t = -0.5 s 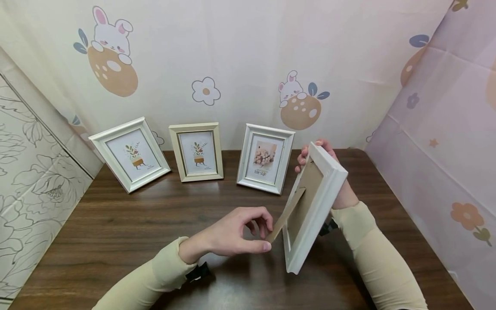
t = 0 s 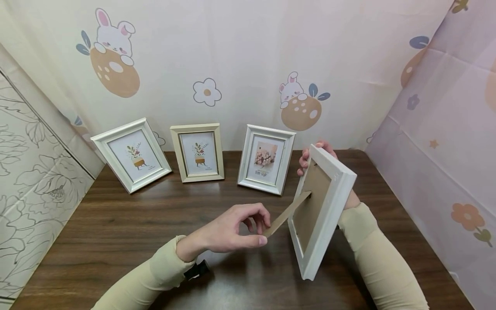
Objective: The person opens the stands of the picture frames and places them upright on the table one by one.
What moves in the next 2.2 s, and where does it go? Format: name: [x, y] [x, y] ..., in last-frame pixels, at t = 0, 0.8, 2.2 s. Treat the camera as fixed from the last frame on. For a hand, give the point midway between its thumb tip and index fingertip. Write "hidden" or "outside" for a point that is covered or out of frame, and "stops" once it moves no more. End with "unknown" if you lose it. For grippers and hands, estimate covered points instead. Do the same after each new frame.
white picture frame with plant print: [319, 209] [331, 200] [347, 164]
left hand: [275, 235] [260, 236] [234, 222]
right hand: [325, 152] [350, 145] [396, 145]

